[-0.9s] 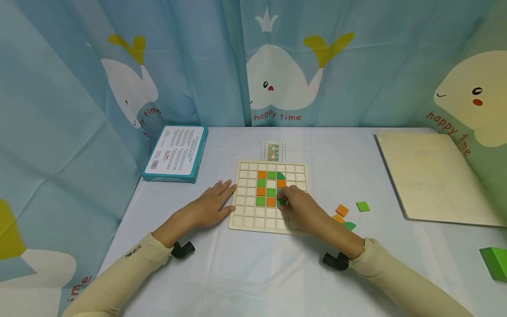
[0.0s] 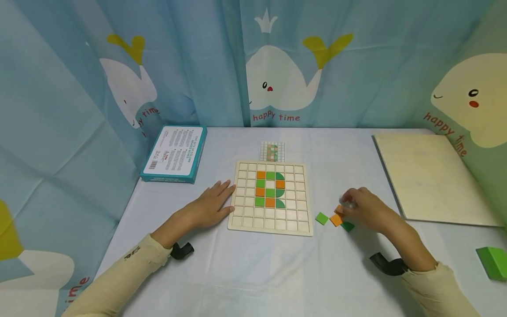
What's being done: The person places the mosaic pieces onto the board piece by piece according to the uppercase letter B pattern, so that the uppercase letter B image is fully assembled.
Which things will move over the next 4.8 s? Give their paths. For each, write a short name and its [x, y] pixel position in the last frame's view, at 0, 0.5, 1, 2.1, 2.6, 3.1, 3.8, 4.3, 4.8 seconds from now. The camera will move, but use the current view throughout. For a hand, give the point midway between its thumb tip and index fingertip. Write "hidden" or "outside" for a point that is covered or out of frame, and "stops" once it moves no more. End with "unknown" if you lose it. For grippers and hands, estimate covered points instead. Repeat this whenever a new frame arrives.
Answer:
orange square tile: [340, 210] [339, 208] [330, 199] [260, 212] stops
green square tile: [322, 218] [322, 218] [322, 218] [322, 218] [322, 218] [322, 218] [318, 209] [308, 206] [282, 213]
right hand: [348, 208] [348, 211] [337, 201] [271, 217] [276, 219] [326, 217] [328, 210] [318, 208] [293, 217]

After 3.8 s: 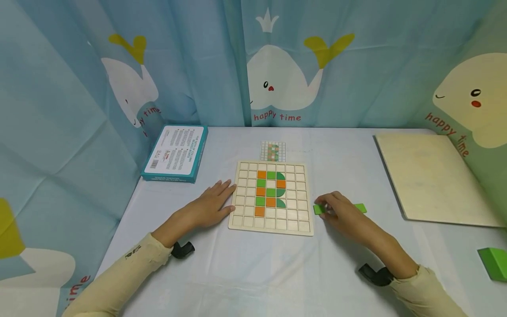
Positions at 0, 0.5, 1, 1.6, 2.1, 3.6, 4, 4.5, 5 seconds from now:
green square tile: [318, 209] [309, 206] [283, 213] stops
green square tile: [360, 208] [360, 208] [360, 208] [360, 208] [360, 208] [261, 219] stops
right hand: [328, 210] [319, 208] [294, 217] [303, 214] [371, 206] [273, 222] [272, 228] [307, 220] [347, 219]

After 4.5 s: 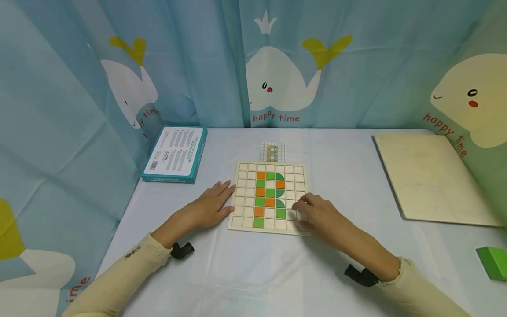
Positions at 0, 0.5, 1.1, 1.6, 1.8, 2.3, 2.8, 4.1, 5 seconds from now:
orange square tile: [336, 218] [336, 216] [328, 211] [309, 210] [289, 215] [270, 223] stops
teal quarter-circle tile: [349, 227] [349, 227] [349, 227] [349, 227] [349, 227] [349, 227] [349, 227] [342, 220] [334, 217]
right hand: [306, 220] [346, 219] [337, 214] [319, 212] [300, 218] [281, 228] [302, 223] [352, 223] [343, 220]

